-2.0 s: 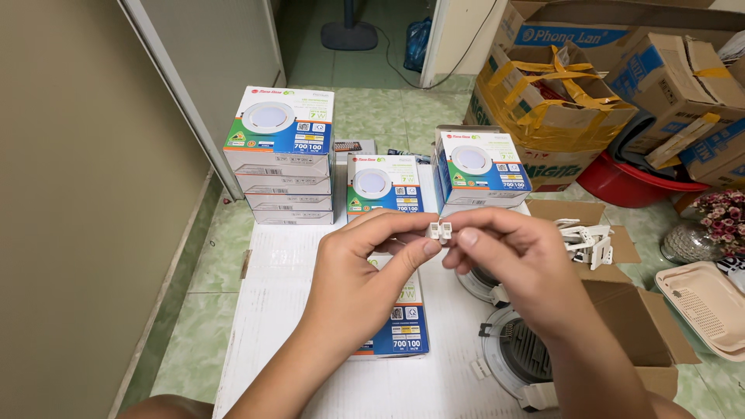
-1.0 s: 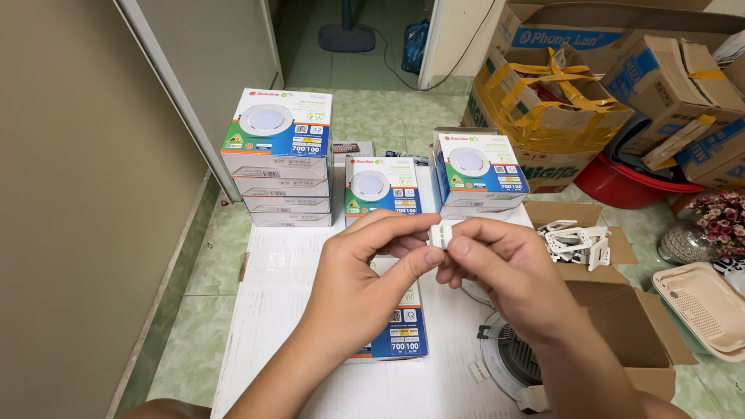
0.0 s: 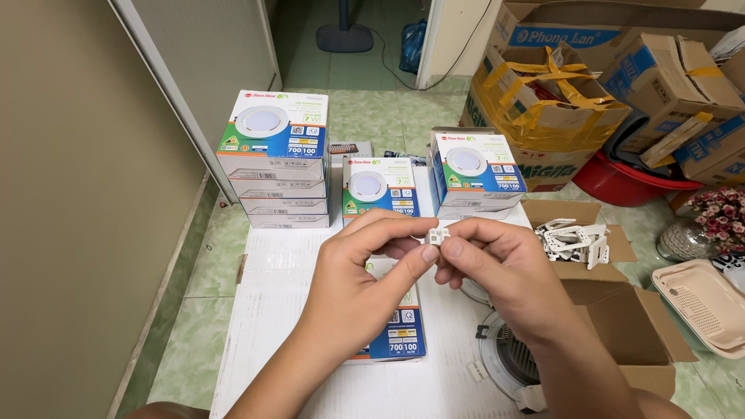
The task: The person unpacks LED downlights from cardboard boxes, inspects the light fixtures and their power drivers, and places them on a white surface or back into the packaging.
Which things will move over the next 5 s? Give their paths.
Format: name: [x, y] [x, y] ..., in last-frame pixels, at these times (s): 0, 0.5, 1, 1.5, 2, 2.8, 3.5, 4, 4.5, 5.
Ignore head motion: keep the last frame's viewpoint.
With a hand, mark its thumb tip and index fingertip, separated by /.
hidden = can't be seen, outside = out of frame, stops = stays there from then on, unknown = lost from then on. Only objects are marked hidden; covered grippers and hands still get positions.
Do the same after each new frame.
small white wire connector: [438, 236] [435, 233] [438, 233] [430, 237] [431, 236] [430, 238] [430, 240] [427, 242] [420, 242] [413, 267]
white and blue LED downlight box: [389, 312] [389, 312] [389, 312] [389, 312] [389, 312] [389, 312] [389, 312] [389, 312] [389, 312] [366, 308]
left hand: [431, 252]/[437, 226] [428, 248]/[431, 212] [427, 247]/[432, 217] [429, 248]/[426, 223] [425, 243]/[427, 223] [424, 248]/[423, 228] [430, 254]/[418, 236] [427, 253]/[418, 234] [356, 240]/[341, 242] [339, 252]/[321, 266]
right hand: [447, 245]/[437, 256] [440, 254]/[437, 230] [436, 256]/[439, 225] [427, 256]/[434, 224] [427, 258]/[436, 226] [426, 258]/[434, 226] [423, 259]/[431, 230] [422, 261]/[428, 230] [417, 261]/[420, 236] [411, 279]/[410, 266]

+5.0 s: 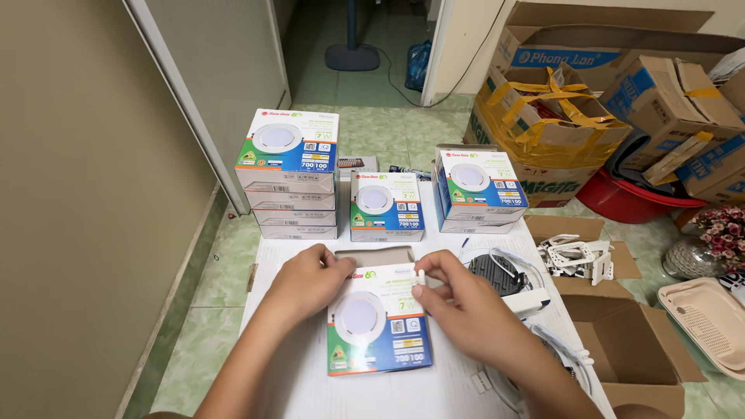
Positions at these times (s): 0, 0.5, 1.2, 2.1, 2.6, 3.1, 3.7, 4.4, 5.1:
small white wire connector: [420, 278] [438, 290] hidden hidden hidden hidden hidden hidden hidden
white and blue LED downlight box: [376, 317] [392, 312] [387, 312] [379, 333] [376, 308] [370, 182] stops
round LED downlight with wired driver: [498, 277] [498, 277] [498, 277] [498, 277] [498, 277] [498, 277] [498, 277] [491, 276] [464, 231]
left hand: [349, 263]/[331, 276] [349, 275]/[359, 262] [350, 290]/[327, 272] [356, 330]/[368, 303] [340, 312]/[338, 276] [326, 306]/[328, 273] [338, 309]/[341, 282] [396, 325]/[399, 293] [406, 281]/[413, 279]
right hand: [419, 290]/[417, 278] [440, 306]/[432, 284] [466, 303]/[449, 284] [432, 329]/[423, 320] [402, 338]/[411, 291] [411, 166]/[414, 181] [440, 187]/[442, 181] [477, 302]/[499, 248] [445, 239]/[479, 221]

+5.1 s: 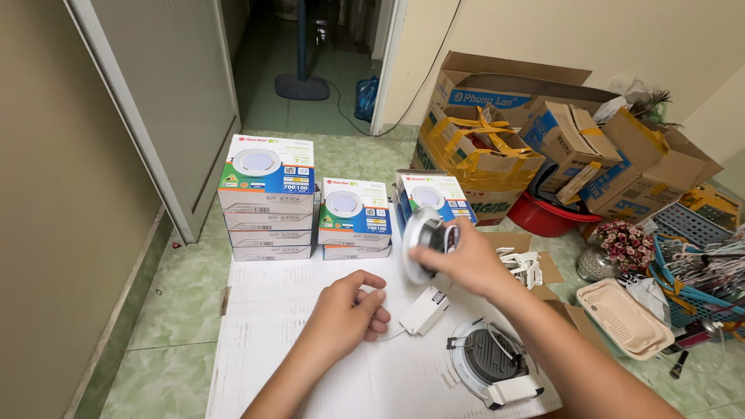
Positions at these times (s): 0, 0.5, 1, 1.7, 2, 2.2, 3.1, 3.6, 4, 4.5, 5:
round LED downlight with wired driver: [427, 246] [455, 213] [404, 236] [405, 223] [407, 225] [413, 225] [420, 239] [416, 234] [409, 231] [409, 232] [414, 237]
left hand: [381, 294]/[386, 292] [387, 253]/[384, 244] [392, 242]/[388, 222] [368, 236]/[350, 218] [370, 235]/[363, 202] [374, 236]/[371, 206] [379, 248]/[376, 235] [377, 265]/[362, 210] [372, 242]/[352, 219] [371, 242]/[356, 218] [368, 241]/[367, 216]
right hand: [414, 253]/[440, 236] [483, 207]/[438, 197] [438, 223]/[394, 209] [441, 234]/[441, 218] [445, 243]/[450, 211] [450, 242]/[458, 212] [461, 253]/[459, 229] [446, 245]/[445, 219] [452, 233]/[440, 240] [447, 238]/[439, 239] [446, 253]/[449, 222]

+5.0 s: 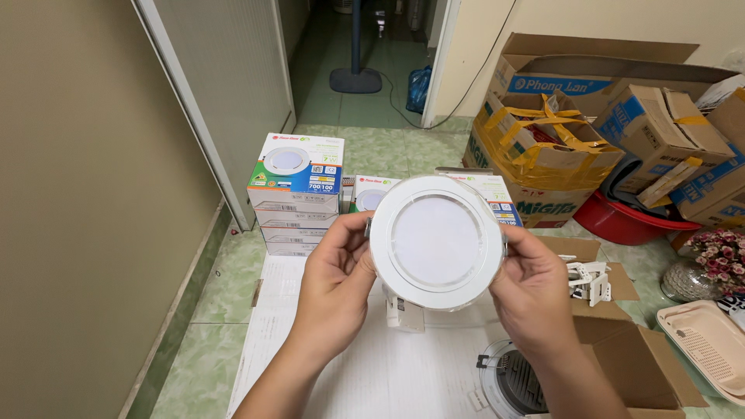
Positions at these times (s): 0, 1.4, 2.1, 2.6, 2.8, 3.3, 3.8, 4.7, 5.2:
round LED downlight with wired driver: [436, 242] [435, 232] [377, 218] [381, 208] [398, 206] [405, 210] [409, 225] [419, 217] [423, 243]
left hand: [382, 244]/[384, 217] [371, 243]/[366, 198] [366, 236]/[348, 224] [343, 227]/[324, 214] [345, 218]/[339, 200] [373, 237]/[352, 216] [384, 236]/[363, 224] [387, 249]/[361, 210] [380, 239]/[375, 227]
right hand: [477, 260]/[483, 226] [468, 248]/[472, 207] [411, 220]/[408, 194] [433, 215]/[426, 186] [449, 213]/[456, 165] [444, 243]/[449, 224] [444, 246]/[443, 233] [454, 255]/[463, 218] [466, 239]/[461, 222]

